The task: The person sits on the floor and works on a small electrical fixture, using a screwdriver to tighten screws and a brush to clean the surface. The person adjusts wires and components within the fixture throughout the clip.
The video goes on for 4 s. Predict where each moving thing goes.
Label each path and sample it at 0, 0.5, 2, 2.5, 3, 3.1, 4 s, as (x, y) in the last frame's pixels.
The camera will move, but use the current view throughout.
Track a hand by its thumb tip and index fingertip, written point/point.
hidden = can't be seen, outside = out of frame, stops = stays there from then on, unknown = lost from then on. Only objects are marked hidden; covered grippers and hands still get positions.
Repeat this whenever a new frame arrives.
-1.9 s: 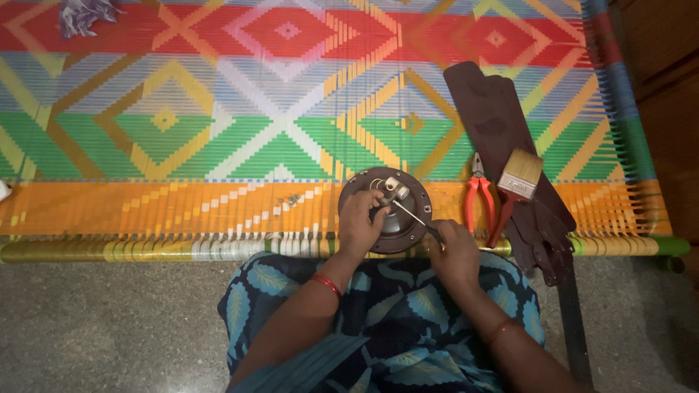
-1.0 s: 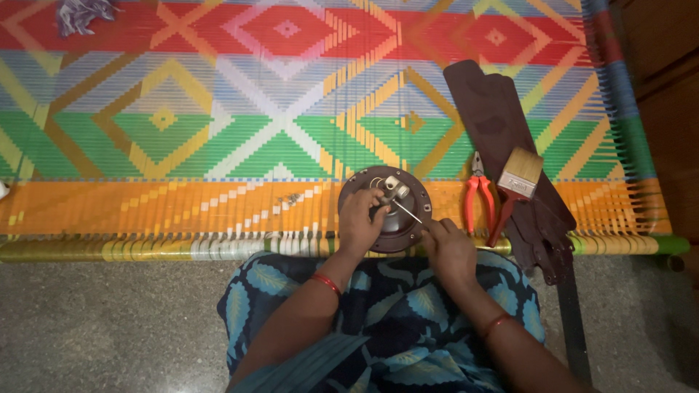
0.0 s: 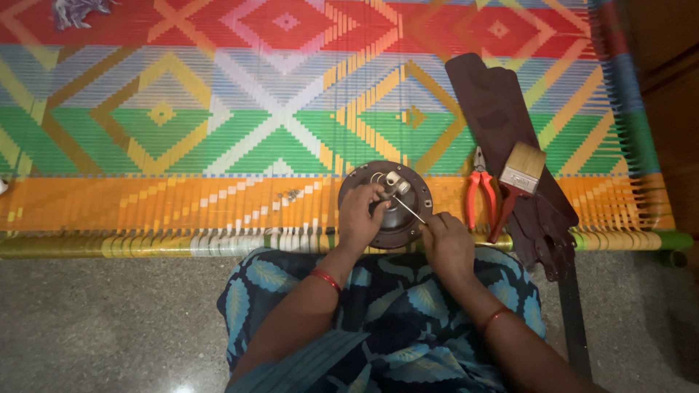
black-handled screwdriver: (422, 221) (420, 220) (415, 216) (415, 215) (422, 210) (425, 209) (427, 205)
right hand: (423, 228)/(428, 223) (418, 228)/(422, 215) (417, 225)/(415, 213) (416, 230)/(415, 210) (426, 217)/(428, 208) (426, 215)/(427, 208) (424, 210)/(423, 203)

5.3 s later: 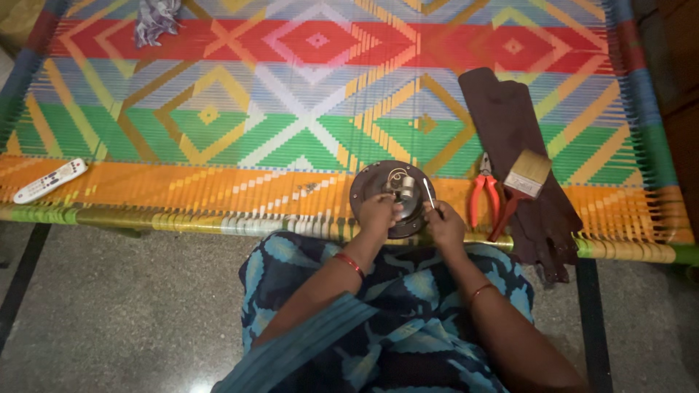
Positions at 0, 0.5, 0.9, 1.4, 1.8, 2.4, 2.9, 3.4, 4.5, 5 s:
black-handled screwdriver: (434, 204) (433, 203) (434, 202) (414, 214) (427, 205) (456, 204) (469, 196) (418, 204) (429, 194) (423, 196)
left hand: (392, 196)/(396, 196) (393, 195)/(395, 198) (391, 197)/(395, 201) (397, 224)/(401, 225) (383, 217)/(389, 216) (381, 208)/(379, 192) (381, 215)/(380, 193) (385, 220)/(384, 195) stops
right hand: (428, 206)/(426, 206) (429, 208)/(426, 206) (429, 206)/(425, 203) (409, 222)/(405, 215) (424, 212)/(424, 210) (451, 200)/(453, 198) (459, 196)/(461, 194) (403, 205)/(413, 189) (412, 194)/(413, 188) (407, 205)/(415, 192)

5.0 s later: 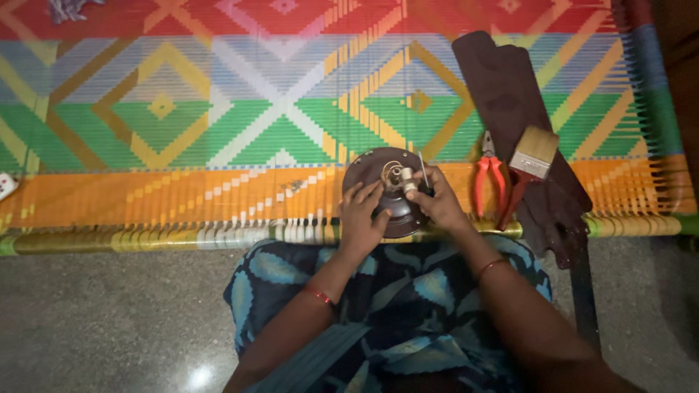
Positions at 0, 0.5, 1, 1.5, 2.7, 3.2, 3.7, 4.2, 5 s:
black-handled screwdriver: (427, 182) (425, 182) (422, 181) (421, 183) (422, 180) (425, 174) (440, 172) (432, 178) (433, 175)
white cylindrical capacitor with wires: (408, 180) (410, 181) (409, 180) (407, 181) (407, 175) (405, 172) (413, 172) (398, 157) (363, 161)
left hand: (389, 213)/(382, 186) (389, 213)/(382, 185) (385, 204)/(379, 179) (399, 197)/(399, 183) (400, 192)/(398, 184) (393, 204)/(395, 185) (401, 148)/(405, 139) (399, 154)/(402, 147) (370, 158)/(368, 157)
right hand: (409, 194)/(417, 177) (408, 195)/(416, 181) (407, 195)/(415, 182) (405, 196)/(411, 182) (403, 191)/(415, 178) (411, 185)/(416, 167) (425, 170)/(423, 167) (417, 179)/(415, 165) (416, 184)/(415, 173)

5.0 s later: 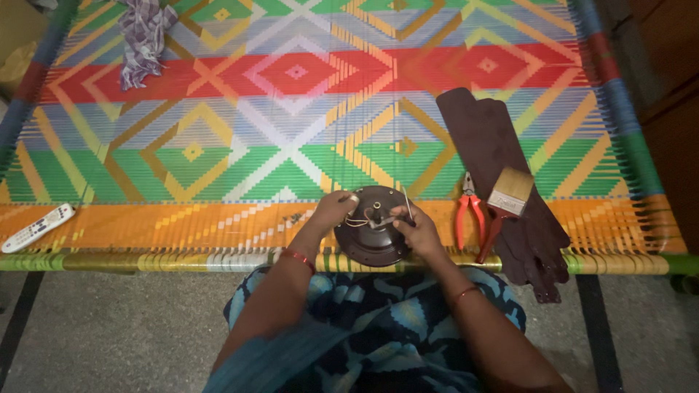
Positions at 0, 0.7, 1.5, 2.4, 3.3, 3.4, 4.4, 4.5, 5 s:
black-handled screwdriver: (411, 215) (403, 215) (417, 225) (416, 227) (414, 219) (412, 221) (406, 244) (404, 243) (397, 243)
white cylindrical capacitor with wires: (352, 203) (363, 233) (387, 236) (387, 236) (361, 227) (358, 225) (365, 198) stops
left hand: (356, 200)/(357, 200) (364, 236)/(352, 223) (360, 211)/(362, 204) (374, 198)/(384, 199) (368, 204)/(364, 194) (361, 213)/(355, 202) (370, 232)/(371, 234) (369, 230)/(369, 228) (369, 229)/(369, 226)
right hand: (395, 223)/(395, 213) (390, 224)/(388, 207) (403, 224)/(403, 213) (402, 228)/(398, 221) (399, 220)/(399, 206) (398, 221)/(398, 206) (388, 245)/(391, 237) (385, 243)/(388, 236) (380, 245)/(385, 230)

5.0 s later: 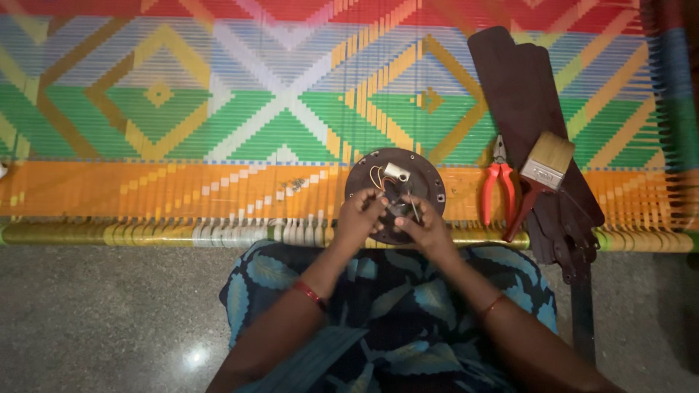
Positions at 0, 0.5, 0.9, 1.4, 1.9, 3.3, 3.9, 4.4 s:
black-handled screwdriver: (417, 217) (435, 202) (445, 196) (435, 199) (452, 201) (442, 195) stops
white cylindrical capacitor with wires: (396, 172) (396, 172) (396, 172) (396, 172) (388, 177) (381, 187) (382, 180) (392, 177)
left hand: (385, 200)/(384, 195) (385, 208)/(383, 200) (389, 210)/(386, 207) (365, 190)/(363, 182) (369, 199)/(381, 162) (381, 203)/(376, 175) (378, 193)/(380, 167) (380, 193)/(388, 166)
right hand: (398, 220)/(402, 201) (416, 206)/(416, 197) (429, 193)/(427, 184) (423, 201)/(418, 181) (441, 186)/(439, 176) (425, 191)/(430, 172) (416, 201)/(418, 178) (419, 198)/(419, 180)

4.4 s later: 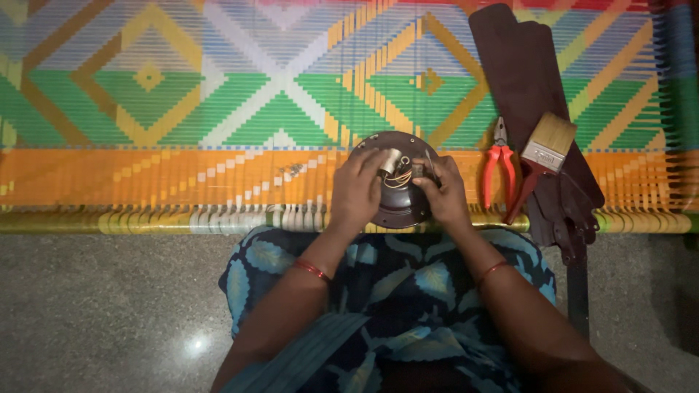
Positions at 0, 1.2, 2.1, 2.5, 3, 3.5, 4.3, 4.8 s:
left hand: (377, 177)/(385, 149) (401, 185)/(398, 177) (404, 187)/(402, 176) (405, 184)/(403, 176) (401, 180)/(403, 174) stops

